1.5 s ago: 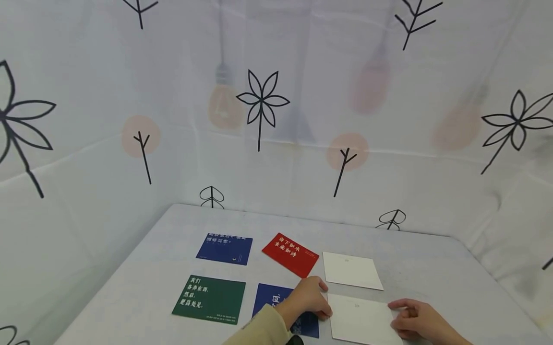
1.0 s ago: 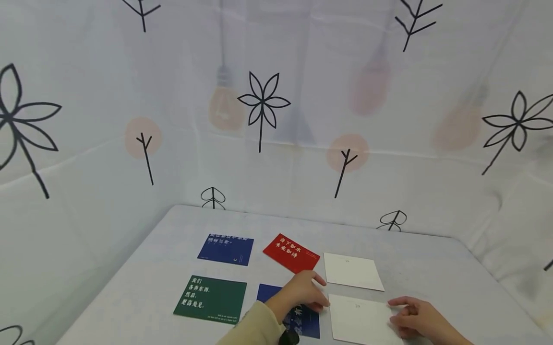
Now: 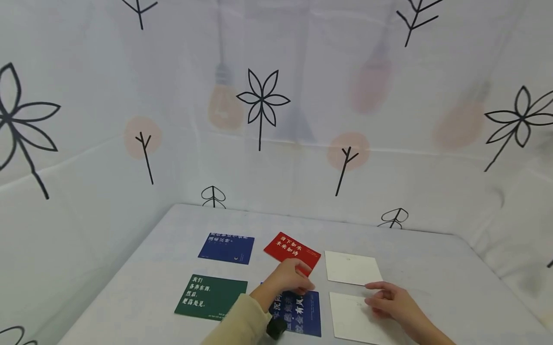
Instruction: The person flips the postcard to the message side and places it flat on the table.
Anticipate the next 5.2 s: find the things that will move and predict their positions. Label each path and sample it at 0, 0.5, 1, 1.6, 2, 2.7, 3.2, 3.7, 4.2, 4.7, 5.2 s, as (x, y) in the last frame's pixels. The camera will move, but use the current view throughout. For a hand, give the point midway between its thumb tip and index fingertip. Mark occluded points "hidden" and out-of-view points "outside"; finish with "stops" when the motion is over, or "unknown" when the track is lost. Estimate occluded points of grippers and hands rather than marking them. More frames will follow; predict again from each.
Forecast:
left hand: (321, 281) (311, 274) (302, 268) (293, 258) (291, 254) (285, 244) (281, 241) (279, 246) (274, 252) stops
right hand: (375, 296) (361, 286) (348, 279) (337, 269) (332, 264) (326, 258) (326, 257) (324, 256) stops

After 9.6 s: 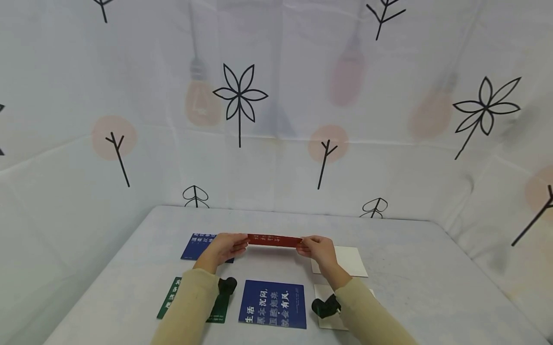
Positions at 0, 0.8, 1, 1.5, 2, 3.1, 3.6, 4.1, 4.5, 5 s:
red postcard with white back: (275, 241) (274, 242) (274, 242) (273, 244) (272, 247) (272, 252) stops
left hand: (254, 238) (255, 240) (255, 240) (255, 242) (255, 246) (255, 251) stops
right hand: (310, 241) (308, 243) (308, 243) (307, 244) (306, 247) (305, 255) stops

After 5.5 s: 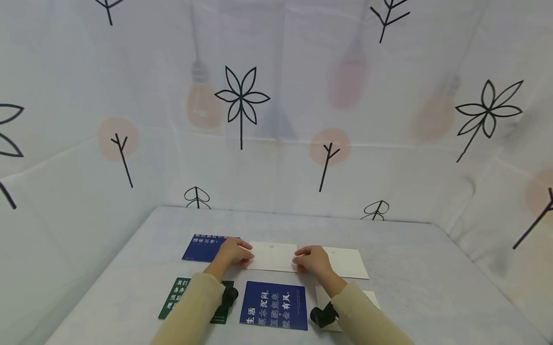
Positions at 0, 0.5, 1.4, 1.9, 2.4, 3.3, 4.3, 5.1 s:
blue postcard with white back: (275, 306) (275, 306) (275, 306) (275, 306) (275, 306) (274, 306) (273, 305) (273, 294)
left hand: (259, 256) (261, 261) (257, 281) (251, 286) (252, 293) (254, 297) (253, 297) (251, 293)
right hand: (302, 259) (300, 264) (299, 280) (301, 290) (307, 296) (310, 302) (309, 298) (310, 296)

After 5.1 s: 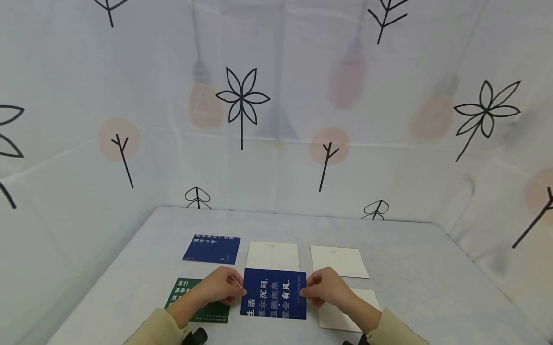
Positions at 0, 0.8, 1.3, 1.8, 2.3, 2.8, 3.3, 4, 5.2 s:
blue postcard with white back: (274, 293) (275, 283) (275, 281) (274, 283) (273, 285) (273, 287) (273, 289) (272, 297) (272, 302)
right hand: (311, 295) (310, 285) (313, 280) (309, 280) (308, 285) (309, 283) (307, 282) (307, 291) (307, 296)

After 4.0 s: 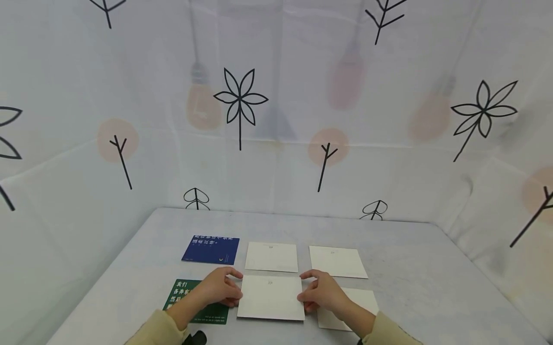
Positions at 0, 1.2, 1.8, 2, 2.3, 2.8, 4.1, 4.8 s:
left hand: (250, 290) (250, 294) (249, 295) (249, 295) (250, 291) (245, 285) (222, 273) (212, 264)
right hand: (306, 291) (306, 297) (305, 298) (305, 297) (303, 296) (298, 290) (279, 279) (270, 273)

